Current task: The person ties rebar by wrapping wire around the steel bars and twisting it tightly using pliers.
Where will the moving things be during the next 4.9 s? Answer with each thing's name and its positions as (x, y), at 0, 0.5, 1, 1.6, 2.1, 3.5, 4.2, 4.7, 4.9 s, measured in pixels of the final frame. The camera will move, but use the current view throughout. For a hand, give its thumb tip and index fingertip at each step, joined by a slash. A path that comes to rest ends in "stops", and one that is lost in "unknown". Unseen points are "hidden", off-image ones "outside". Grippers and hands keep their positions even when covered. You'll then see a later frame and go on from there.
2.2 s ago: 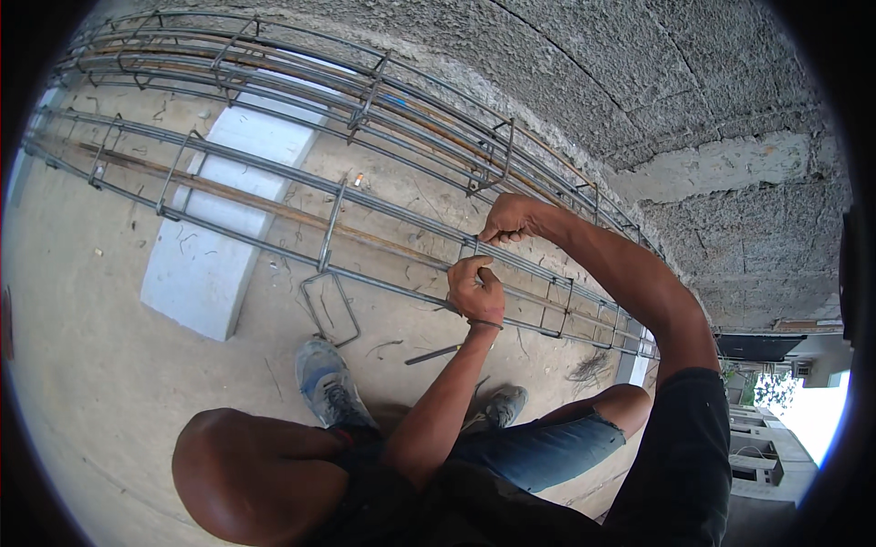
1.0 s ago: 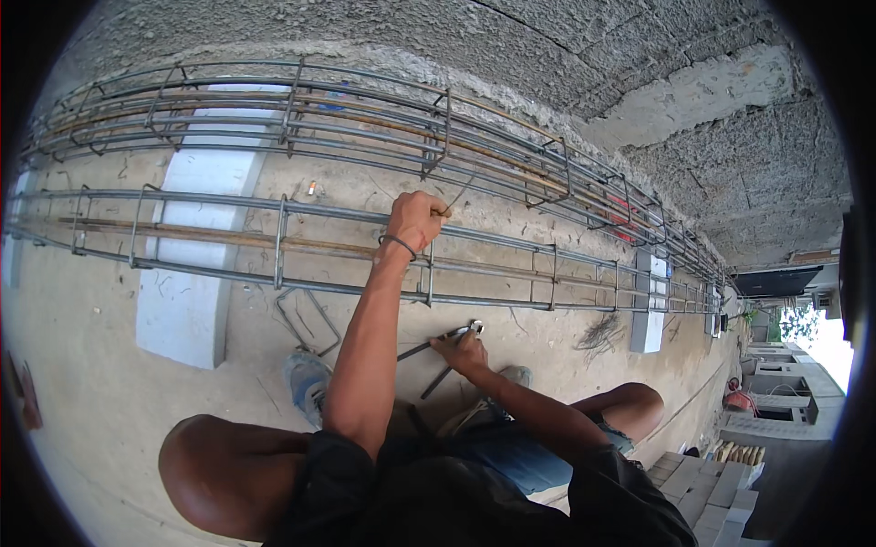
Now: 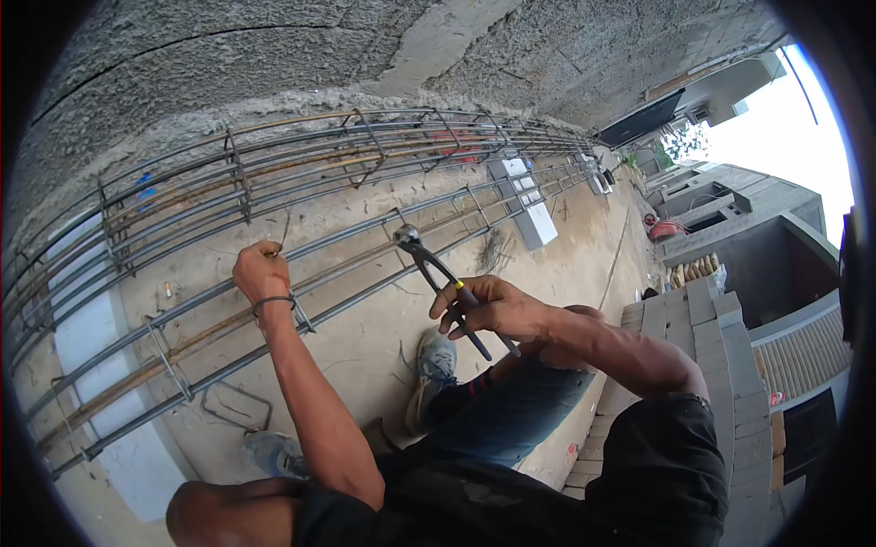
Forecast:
black pincer pliers with yellow bands: (449, 284) (378, 222) (323, 224) (317, 236) (301, 230) (321, 239) (330, 264) (327, 249) (330, 267)
thin piece of tie wire: (285, 235) (300, 234) (295, 256) (295, 261) hidden hidden hidden hidden hidden
left hand: (277, 253)/(274, 242) (286, 244)/(287, 251) (299, 251)/(299, 258) (300, 256)/(307, 261) (289, 223)/(303, 230) (303, 219)/(313, 222) (316, 227)/(327, 251) (311, 223)/(321, 242) (315, 235)/(323, 261)
right hand: (465, 327)/(439, 316) (417, 227)/(389, 232) (361, 214)/(344, 239) (352, 235)/(353, 248) (342, 203)/(315, 192) (379, 242)/(402, 231) (382, 288)/(399, 289) (402, 248)/(403, 229) (382, 296)/(387, 301)

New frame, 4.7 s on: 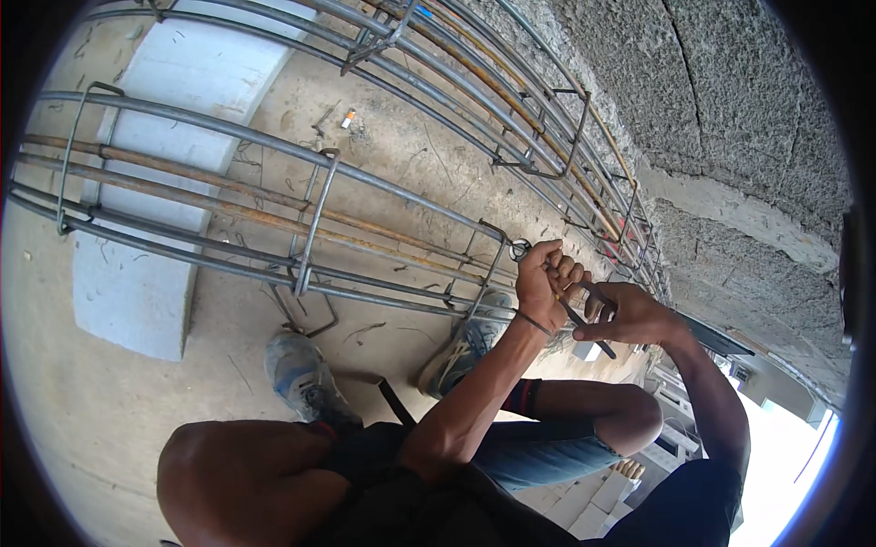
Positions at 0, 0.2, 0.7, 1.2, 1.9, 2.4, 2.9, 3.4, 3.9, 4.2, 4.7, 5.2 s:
black pincer pliers with yellow bands: (564, 291) (556, 309) (576, 281) (575, 265) (570, 273) (565, 299) (574, 283) (571, 270) (577, 306) (617, 325) (554, 296) (548, 310)
thin piece of tie wire: hidden hidden hidden hidden hidden hidden hidden hidden (537, 252) (552, 248) (531, 222) (538, 246)
left hand: (556, 239)/(549, 264) (552, 255)/(535, 279) (557, 226)/(550, 256) (557, 218)/(563, 231) (556, 227)/(558, 241) (535, 244)/(536, 264) (543, 231)/(551, 245) (545, 220)/(551, 231) (527, 249)/(556, 262) (557, 258)/(568, 260) (546, 238)/(545, 226) (557, 246)/(536, 206)
right hand: (591, 339)/(598, 320) (553, 359)/(544, 358) (586, 327)/(607, 286) (621, 289)/(620, 273) (598, 308)/(597, 300) (574, 332)/(579, 315) (592, 332)/(593, 302) (617, 304)/(620, 290) (616, 330)/(595, 343) (642, 353)/(624, 360) (529, 334)/(550, 315) (547, 271)/(518, 273)

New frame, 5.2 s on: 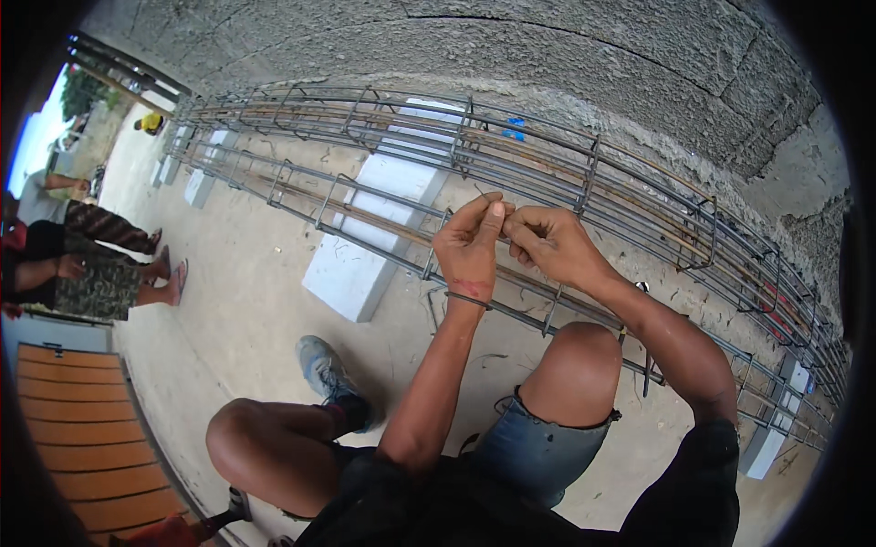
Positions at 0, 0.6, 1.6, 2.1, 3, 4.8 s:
thin piece of tie wire: (504, 215) (458, 213) (456, 292) (443, 282) (439, 284) (438, 289)
left hand: (503, 207)/(500, 196) (441, 209)/(455, 194) (425, 232)/(425, 225) (441, 279)/(447, 268) (433, 276)/(434, 281) (425, 280)/(431, 283)
right hand: (512, 228)/(516, 244) (467, 219)/(461, 217) (458, 313)/(458, 305) (449, 299)/(445, 288) (444, 289)/(441, 294) (440, 281)/(439, 290)

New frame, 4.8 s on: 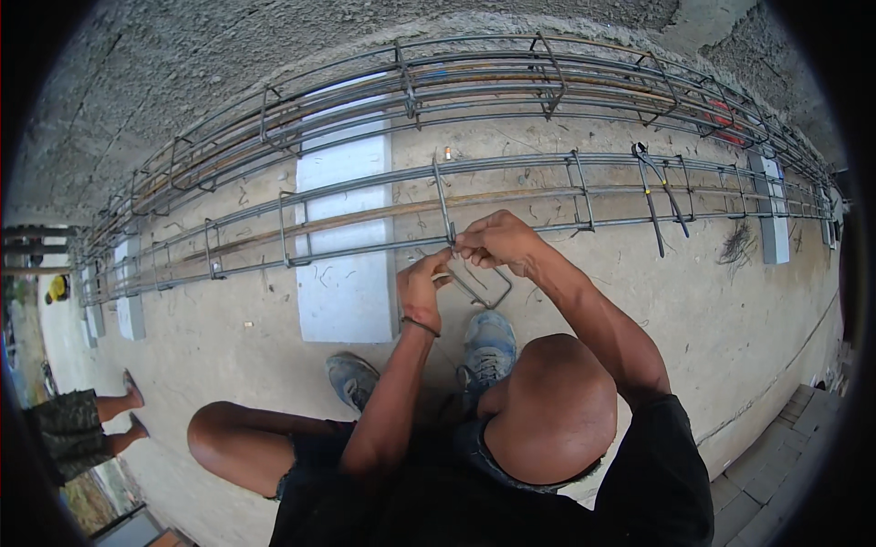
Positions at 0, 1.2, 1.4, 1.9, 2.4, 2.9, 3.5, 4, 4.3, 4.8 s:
black pincer pliers with yellow bands: (656, 189) (656, 189) (656, 189) (652, 185) (537, 271) (495, 271) (487, 272) (506, 269) (505, 289) (516, 251)
left hand: (435, 252)/(441, 253) (442, 240)/(448, 242) (446, 239)/(451, 243) (441, 245)/(450, 247) (450, 248)/(461, 251) (456, 254)/(460, 254) (457, 250)/(475, 258) (499, 236)/(506, 254) (503, 243)/(503, 263) (501, 218)/(508, 233)
right hand: (453, 242)/(456, 252) (448, 243)/(451, 248) (478, 240)/(482, 241) (660, 230)/(659, 211) (597, 314)/(561, 296) (565, 318)/(517, 297) (533, 326)/(527, 321) (525, 318)/(533, 281) (503, 326)/(508, 352) (534, 265)/(529, 232)

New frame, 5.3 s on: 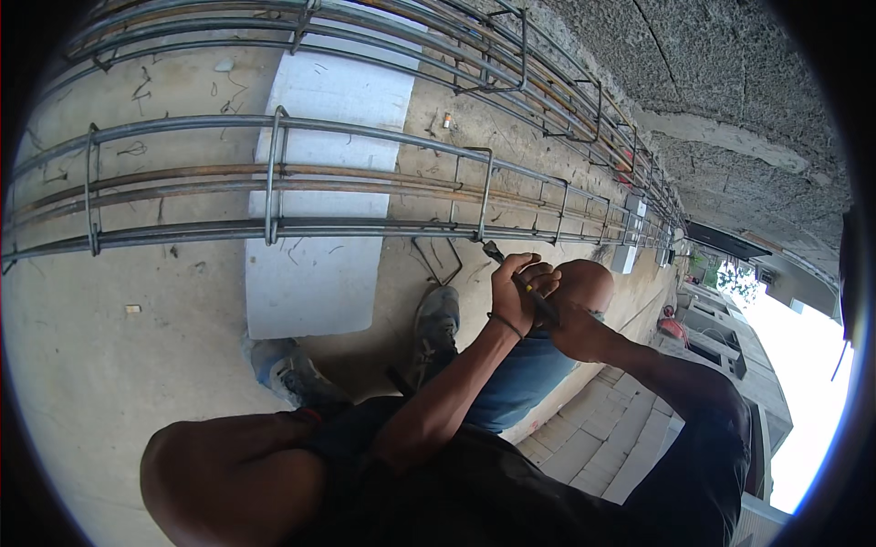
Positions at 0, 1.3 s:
black pincer pliers with yellow bands: (528, 289) (479, 302)
left hand: (528, 252)/(532, 261) (504, 262)/(500, 272)
right hand: (548, 324)/(550, 317) (460, 324)/(456, 336)

